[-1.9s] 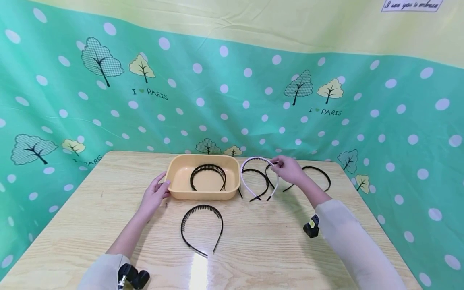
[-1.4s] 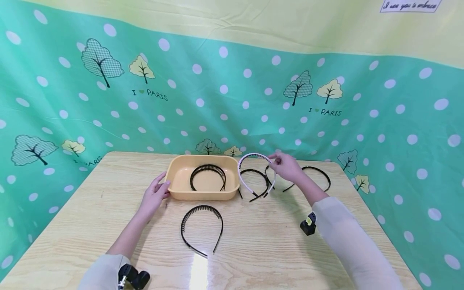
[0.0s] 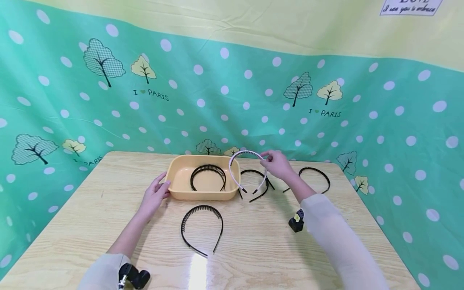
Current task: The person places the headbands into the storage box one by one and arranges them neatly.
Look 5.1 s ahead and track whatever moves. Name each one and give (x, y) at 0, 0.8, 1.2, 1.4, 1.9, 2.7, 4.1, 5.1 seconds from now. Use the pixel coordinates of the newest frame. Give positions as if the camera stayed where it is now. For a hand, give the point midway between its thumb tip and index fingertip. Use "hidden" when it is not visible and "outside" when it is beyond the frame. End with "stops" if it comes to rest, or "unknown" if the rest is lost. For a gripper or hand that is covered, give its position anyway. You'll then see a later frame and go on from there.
pale pink toothed headband: (248, 170) (243, 167) (241, 165) (240, 164) (236, 162) (230, 162) (219, 165) (212, 168)
right hand: (258, 160) (253, 158) (252, 156) (251, 155) (248, 153) (242, 154) (231, 158) (224, 160)

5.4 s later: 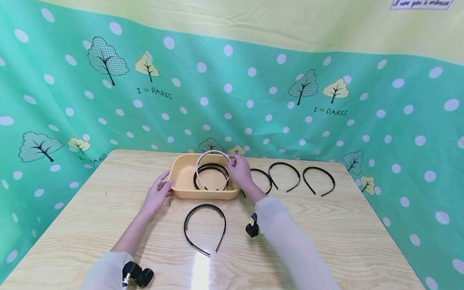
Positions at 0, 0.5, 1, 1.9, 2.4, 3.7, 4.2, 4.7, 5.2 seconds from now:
right hand: (225, 160) (223, 162) (222, 162) (221, 166) (220, 168) (219, 167) (222, 161) (237, 155) (260, 155)

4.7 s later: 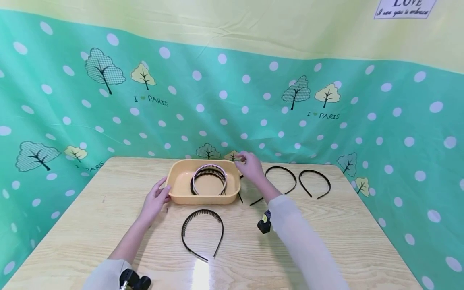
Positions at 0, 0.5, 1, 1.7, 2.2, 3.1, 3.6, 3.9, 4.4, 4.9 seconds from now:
thin black headband: (315, 184) (315, 184) (315, 184) (315, 184) (315, 184) (315, 183) (314, 182) (311, 179) (308, 176) (300, 173)
right hand: (233, 160) (255, 159) (274, 163) (296, 172) (301, 181) (303, 188) (304, 185) (302, 182) (298, 180) (290, 177)

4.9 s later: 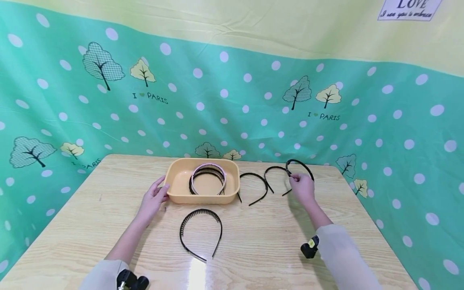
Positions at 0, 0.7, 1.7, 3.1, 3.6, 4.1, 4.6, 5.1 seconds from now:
thin black headband: (300, 174) (288, 173) (272, 172) (250, 170) (242, 171) (233, 170) (226, 171) (219, 171)
right hand: (289, 177) (278, 177) (261, 179) (239, 177) (231, 180) (223, 180) (215, 181) (206, 182)

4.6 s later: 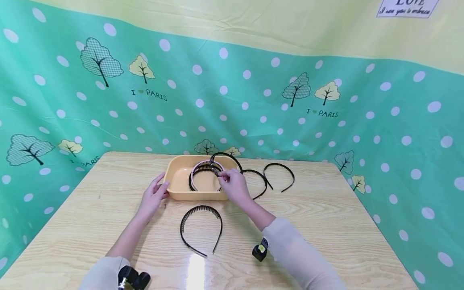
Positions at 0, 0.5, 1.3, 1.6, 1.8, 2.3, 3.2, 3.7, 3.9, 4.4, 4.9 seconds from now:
thin black headband: (226, 168) (219, 168) (213, 171) (211, 171) (209, 171) (208, 171) (207, 173) (208, 173) stops
right hand: (215, 178) (206, 179) (200, 181) (199, 181) (196, 181) (193, 180) (189, 181) (189, 182) stops

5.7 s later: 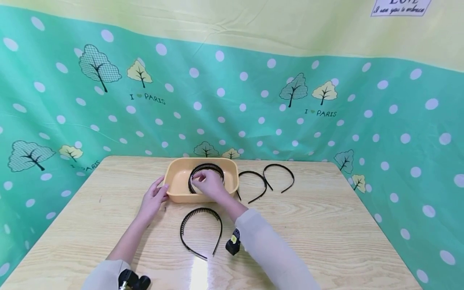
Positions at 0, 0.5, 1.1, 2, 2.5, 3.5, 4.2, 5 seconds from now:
right hand: (189, 181) (200, 174) (221, 168) (255, 167) (274, 169) (293, 180) (290, 183) (287, 185)

